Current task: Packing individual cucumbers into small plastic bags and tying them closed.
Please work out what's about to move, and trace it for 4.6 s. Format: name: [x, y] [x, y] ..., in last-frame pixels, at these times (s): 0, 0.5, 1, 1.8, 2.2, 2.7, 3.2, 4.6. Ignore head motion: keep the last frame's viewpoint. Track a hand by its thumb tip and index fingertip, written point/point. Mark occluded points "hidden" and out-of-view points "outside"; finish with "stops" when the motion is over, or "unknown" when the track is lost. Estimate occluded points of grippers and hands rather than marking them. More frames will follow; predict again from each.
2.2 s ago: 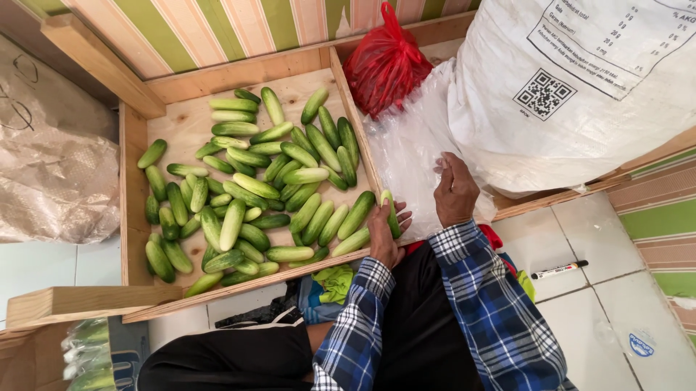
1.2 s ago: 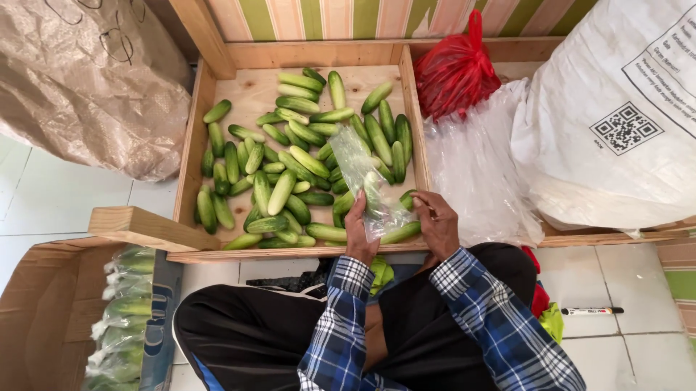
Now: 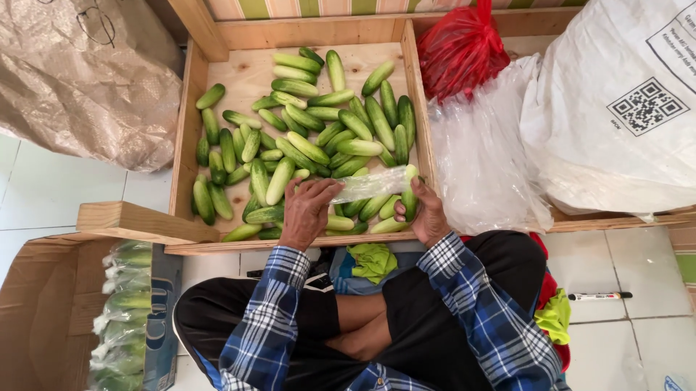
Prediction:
small clear plastic bag: [372, 185] [350, 180] [347, 167] [341, 173] [336, 179] [344, 183] [337, 194] [367, 198]
green cucumber: [410, 191] [409, 191] [403, 193] [403, 193] [398, 199] [393, 204] [395, 200] [364, 205]
left hand: [327, 199]/[343, 186] [344, 207]/[338, 169] [378, 206]/[374, 188] [374, 209]/[362, 195] [362, 208]/[363, 202] [366, 208]/[365, 207] [353, 194]/[352, 195] [353, 184]/[360, 184]
right hand: [413, 178]/[404, 185] [390, 194]/[396, 182] [380, 201]/[386, 185] [381, 201]/[387, 188] [385, 202]/[390, 186] [381, 204]/[387, 185] [388, 209]/[397, 173] [370, 216]/[382, 205]

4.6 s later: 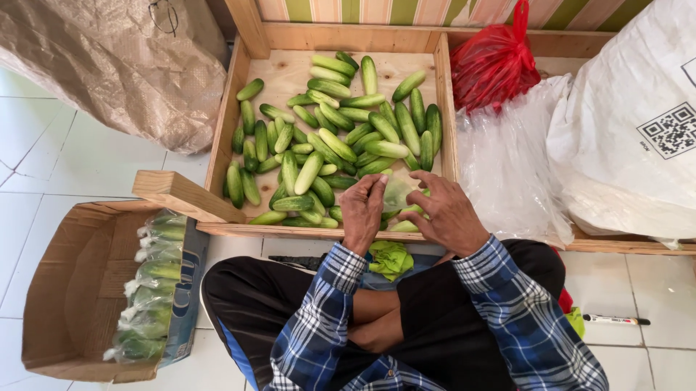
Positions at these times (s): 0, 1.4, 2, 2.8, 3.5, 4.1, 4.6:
small clear plastic bag: [397, 193] [395, 201] [400, 196] [394, 202] [397, 214] [391, 229] [405, 206]
green cucumber: [394, 200] [386, 207] [385, 210] [386, 212] [391, 221] [383, 238] [400, 212]
left hand: [385, 179]/[391, 180] [385, 190]/[384, 183] [381, 185]/[386, 181] [398, 191]/[386, 172] [401, 194]/[399, 192] [412, 221]/[405, 203] [404, 199]/[404, 188]
right hand: [399, 211]/[411, 202] [420, 191]/[422, 184] [428, 183]/[426, 176] [411, 184]/[413, 180] [408, 215]/[415, 206] [411, 211]/[421, 204] [415, 191]/[424, 190]

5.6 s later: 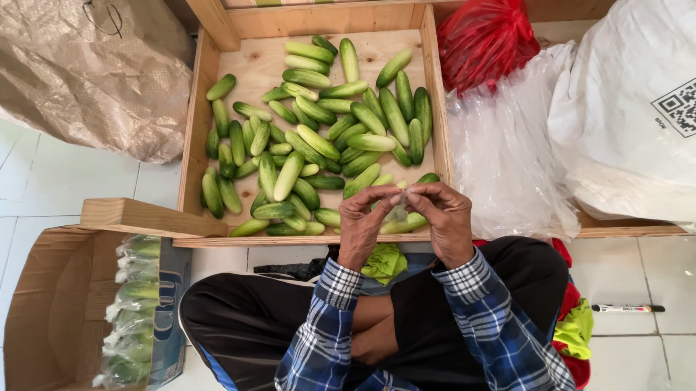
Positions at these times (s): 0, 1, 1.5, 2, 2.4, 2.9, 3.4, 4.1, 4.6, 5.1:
small clear plastic bag: [397, 209] [387, 210] [383, 221] [387, 216] [386, 214] [379, 210] [384, 211] [389, 206] [390, 208] [382, 208]
green cucumber: [394, 214] hidden hidden hidden [376, 231] [372, 229] [374, 228] [383, 228] [384, 229] [375, 219]
left hand: [401, 197]/[399, 189] [394, 201]/[390, 188] [398, 207]/[394, 186] [390, 205]/[397, 216] [394, 205]/[397, 207] [380, 201]/[382, 200] [387, 196]/[393, 192] [391, 195]/[391, 190] [394, 195]/[393, 192] [382, 190]/[388, 181]
right hand: [408, 192]/[411, 189] [393, 210]/[397, 201] [394, 213]/[398, 203] [404, 199]/[405, 190] [395, 202]/[396, 194] [431, 180]/[431, 172] [395, 201]/[396, 191] [395, 195]/[396, 183] [395, 196]/[396, 186] [397, 188]/[398, 182]

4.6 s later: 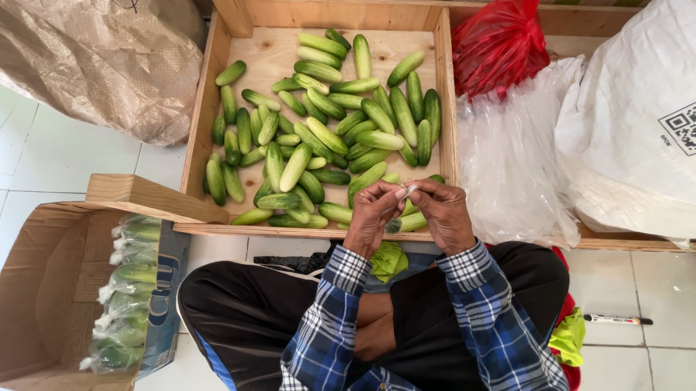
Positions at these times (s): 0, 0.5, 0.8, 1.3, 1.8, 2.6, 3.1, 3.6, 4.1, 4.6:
small clear plastic bag: [400, 203] [393, 203] [385, 198] [377, 208] [370, 203] [365, 212] [366, 211] [359, 212] [351, 186] [378, 213]
green cucumber: [393, 224] [385, 213] [373, 201] [366, 204] [363, 199] [363, 205] [365, 207] [357, 206] [346, 177] [379, 218]
left hand: [406, 191]/[404, 188] [395, 184]/[401, 176] [377, 195]/[408, 209] [373, 194]/[391, 204] [391, 190]/[397, 204] [368, 210]/[362, 219] [367, 221]/[382, 238] [360, 207]/[371, 215] [363, 210]/[357, 208] [362, 208]/[367, 201]
right hand: [406, 192]/[407, 182] [410, 183]/[411, 178] [410, 188]/[410, 184] [389, 225]/[388, 223] [386, 231]/[384, 227] [379, 243]/[376, 241] [378, 247]/[376, 237] [373, 247]/[372, 241] [370, 224]/[370, 218] [380, 200]/[377, 201]

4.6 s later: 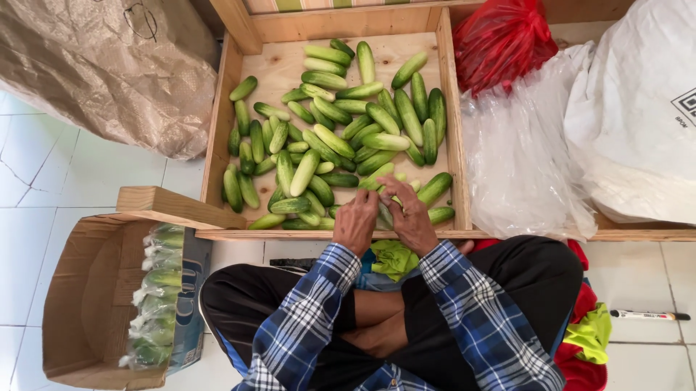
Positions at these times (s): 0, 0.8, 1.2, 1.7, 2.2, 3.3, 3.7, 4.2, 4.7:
right hand: [382, 197]/[380, 199] [374, 205]/[374, 199] [373, 211]/[374, 198] [381, 207]/[381, 202] [385, 210]/[381, 204] [373, 204]/[371, 194] stops

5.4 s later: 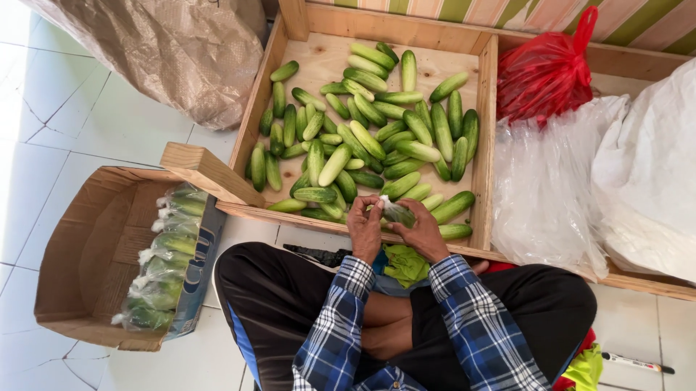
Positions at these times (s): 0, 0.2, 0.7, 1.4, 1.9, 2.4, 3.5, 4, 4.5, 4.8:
small clear plastic bag: [397, 212] [391, 213] [367, 208] [183, 225] [166, 212] [178, 215] [184, 218] [184, 217] [173, 218] [173, 218]
green cucumber: [400, 215] [395, 216] [373, 210] [189, 226] [172, 212] [183, 215] [187, 219] [189, 217] [179, 219] [179, 219]
left hand: [379, 201]/[377, 204] [371, 202]/[369, 204] [344, 192]/[343, 194] [150, 223]/[153, 227] [138, 215]/[141, 220] [158, 215]/[161, 218] [190, 223]/[174, 219] [185, 222]/[178, 221] [259, 209]/[256, 210] [277, 190]/[284, 183]
right hand: [387, 226]/[396, 203] [390, 228]/[398, 206] [378, 223]/[387, 200] [220, 231]/[220, 205] [195, 214]/[197, 194] [193, 228]/[192, 211] [187, 237]/[204, 225] [206, 221]/[209, 216] [266, 207]/[271, 203] [283, 194]/[284, 187]

